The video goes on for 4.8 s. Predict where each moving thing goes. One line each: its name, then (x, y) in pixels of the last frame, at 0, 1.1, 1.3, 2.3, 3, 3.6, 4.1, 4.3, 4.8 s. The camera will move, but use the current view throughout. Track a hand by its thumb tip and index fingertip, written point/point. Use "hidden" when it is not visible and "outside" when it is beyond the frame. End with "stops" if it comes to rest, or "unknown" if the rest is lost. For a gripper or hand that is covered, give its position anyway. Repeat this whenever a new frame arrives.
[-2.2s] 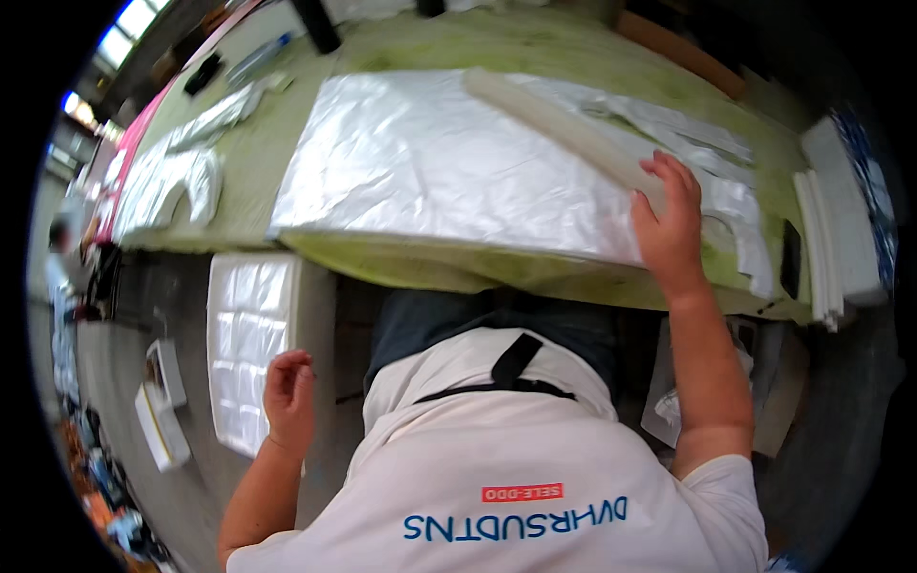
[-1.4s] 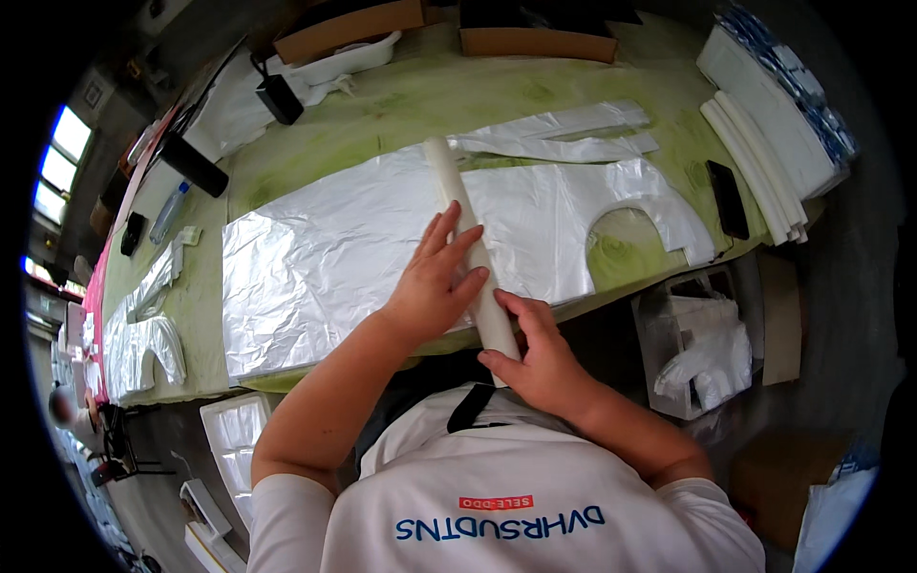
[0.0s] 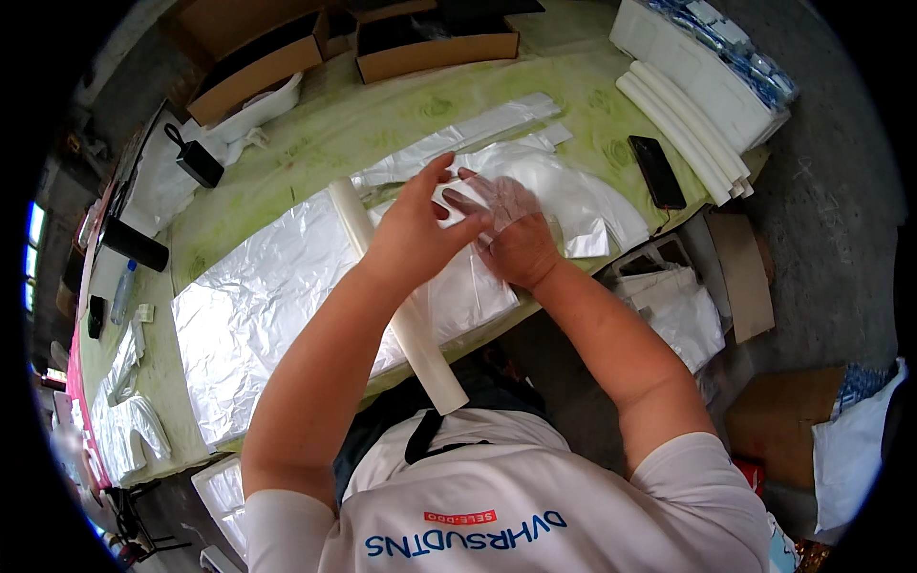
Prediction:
white foam tube: (393, 297) (358, 311) (355, 315) (308, 347) (309, 343) (300, 350) (268, 367) (265, 366) (208, 394)
thin white plastic apron: (415, 272) (369, 287) (369, 287) (355, 289) (345, 294) (306, 315) (260, 339) (258, 337) (213, 363)
left hand: (473, 213)/(449, 175) (334, 327)/(317, 285) (335, 330)/(318, 286) (319, 354)/(313, 324) (319, 351)/(309, 321) (279, 354)/(269, 332) (273, 373)/(269, 356) (291, 397)/(288, 367) (229, 436)/(207, 401)
right hand: (480, 231)/(448, 196) (517, 208)/(519, 184) (416, 354)/(395, 342) (339, 242)/(332, 216) (384, 224)/(373, 199) (310, 372)/(282, 359) (318, 459)/(303, 452) (318, 492)/(304, 487) (344, 486)/(331, 485)

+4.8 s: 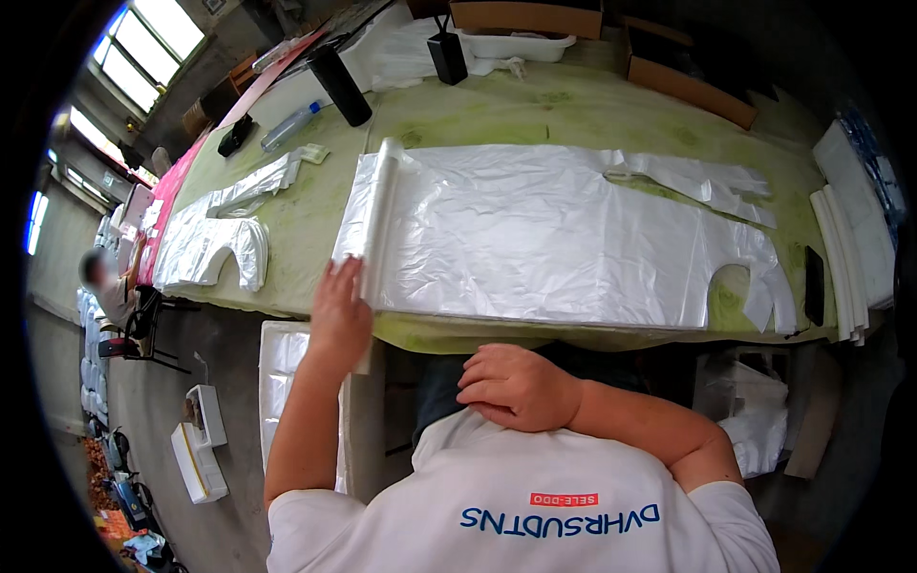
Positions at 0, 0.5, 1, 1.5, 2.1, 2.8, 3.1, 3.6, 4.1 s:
white foam tube: (372, 251) (327, 255) (469, 299) (464, 304) (466, 301) (547, 290) (574, 298) (581, 321) (575, 317)
thin white plastic apron: (375, 229) (327, 233) (466, 266) (464, 279) (463, 272) (539, 263) (560, 271) (565, 299) (559, 296)
left hand: (360, 302)/(359, 257) (336, 303)/(310, 263) (469, 353)/(452, 310) (484, 393)/(451, 334) (472, 377)/(469, 343) (559, 313)/(568, 279) (594, 316)/(594, 297) (514, 204)/(491, 188) (494, 190)/(490, 205)
right hand: (478, 408)/(469, 400) (486, 398)/(478, 392) (503, 334)/(490, 325) (488, 337)/(484, 339) (488, 345)/(486, 347) (574, 330)/(575, 327) (607, 338)/(604, 338) (616, 377)/(624, 372) (608, 381)/(621, 372)

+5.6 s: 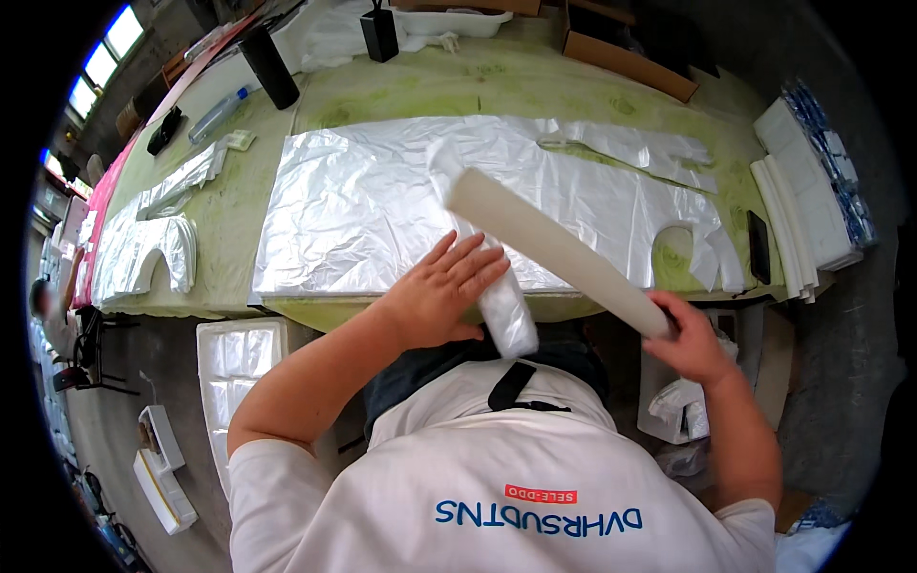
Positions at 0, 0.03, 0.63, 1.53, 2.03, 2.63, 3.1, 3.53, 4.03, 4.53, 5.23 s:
white foam tube: (565, 251) (548, 245) (544, 163) stops
thin white plastic apron: (483, 258) (479, 262) (477, 280) (484, 291) (482, 233) (469, 224) (487, 280) (499, 280) (495, 248) (499, 253) (473, 338)
left hand: (474, 333)/(504, 262) (471, 332)/(503, 267) (472, 333)/(510, 314) (469, 312)/(483, 259) (461, 283)/(454, 248) (492, 279)/(472, 208) (460, 310)/(496, 267) (465, 288)/(490, 250) (469, 266)/(465, 229) (500, 305)/(493, 258) (456, 321)/(456, 308)
right hand: (647, 349)/(644, 302) (641, 337)/(637, 290) (570, 246)/(562, 205) (509, 308)/(499, 303) (495, 267)/(496, 260) (486, 247)/(490, 225) (509, 330)/(512, 310) (531, 298)/(522, 279) (515, 261)/(527, 263) (518, 266)/(513, 230) (493, 311)/(492, 294)

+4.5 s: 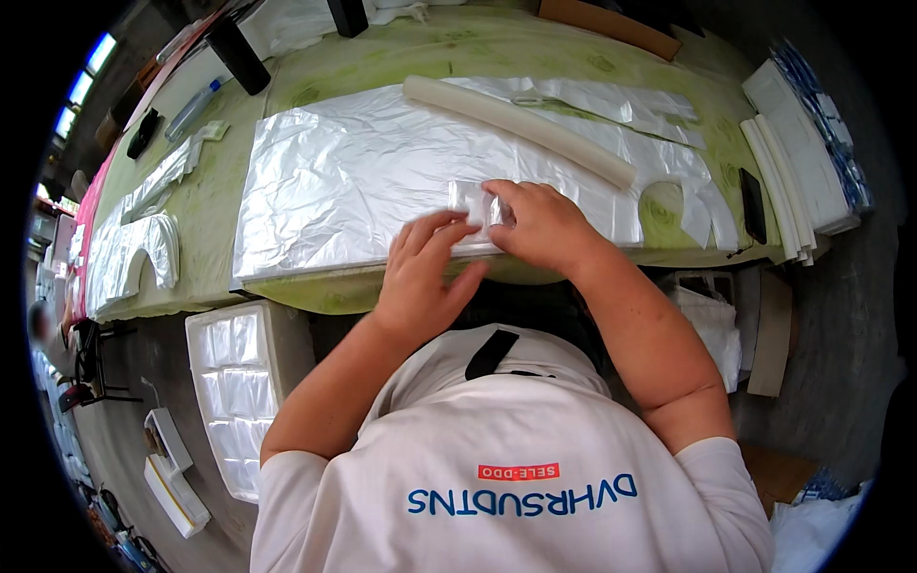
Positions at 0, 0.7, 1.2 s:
thin white plastic apron: (477, 215) (455, 305) (333, 351)
left hand: (481, 268)/(470, 220) (436, 288)/(437, 275) (319, 367)/(319, 356)
right hand: (498, 228)/(492, 191) (475, 275)/(472, 259) (459, 289)/(452, 279)

